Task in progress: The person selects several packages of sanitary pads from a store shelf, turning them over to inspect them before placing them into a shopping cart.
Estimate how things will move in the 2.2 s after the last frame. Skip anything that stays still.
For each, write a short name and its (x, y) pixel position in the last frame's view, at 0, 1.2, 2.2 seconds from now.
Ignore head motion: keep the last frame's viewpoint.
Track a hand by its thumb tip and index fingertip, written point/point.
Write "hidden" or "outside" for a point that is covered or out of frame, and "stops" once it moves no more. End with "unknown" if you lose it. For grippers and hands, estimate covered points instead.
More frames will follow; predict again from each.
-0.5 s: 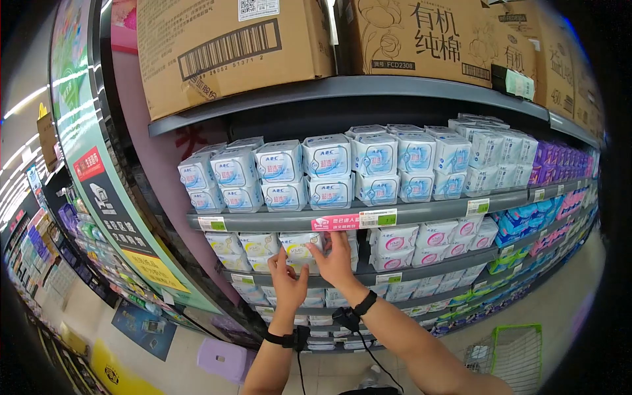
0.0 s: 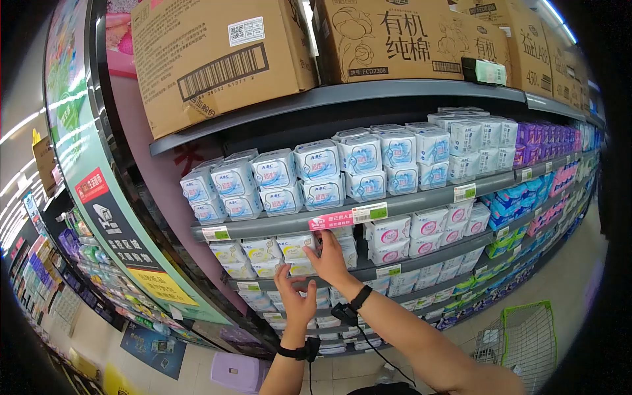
left hand: (312, 282)/(289, 265) (401, 363)/(395, 365) (460, 384)/(453, 385)
right hand: (306, 248)/(317, 228) (480, 365)/(479, 370) (510, 374)/(517, 378)

